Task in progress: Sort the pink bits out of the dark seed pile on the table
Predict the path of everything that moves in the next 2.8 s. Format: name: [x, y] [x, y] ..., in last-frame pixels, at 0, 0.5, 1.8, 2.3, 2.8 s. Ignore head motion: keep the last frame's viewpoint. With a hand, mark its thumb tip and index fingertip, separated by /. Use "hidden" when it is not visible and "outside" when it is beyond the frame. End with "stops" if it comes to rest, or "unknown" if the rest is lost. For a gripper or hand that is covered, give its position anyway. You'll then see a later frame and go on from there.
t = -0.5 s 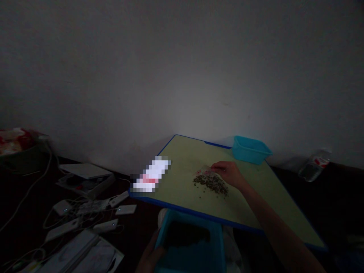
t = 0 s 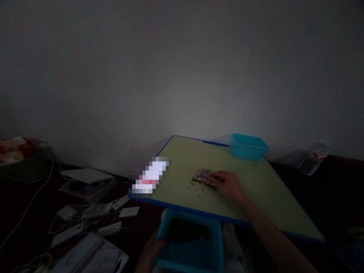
clear plastic scraper with pink pattern: [205, 177] [202, 179] [199, 181] [198, 182] [201, 181]
left hand: [166, 240]/[165, 232] [165, 237]/[165, 229] [165, 240]/[168, 225] [165, 238]/[167, 222] [166, 239]/[165, 230]

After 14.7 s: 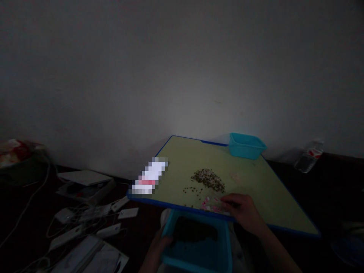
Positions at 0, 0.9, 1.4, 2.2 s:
clear plastic scraper with pink pattern: [214, 204] [217, 190] [211, 191] [204, 202]
right hand: [223, 202]/[219, 204] [225, 191]/[222, 190] [219, 191]/[214, 191] [215, 202]/[211, 204]

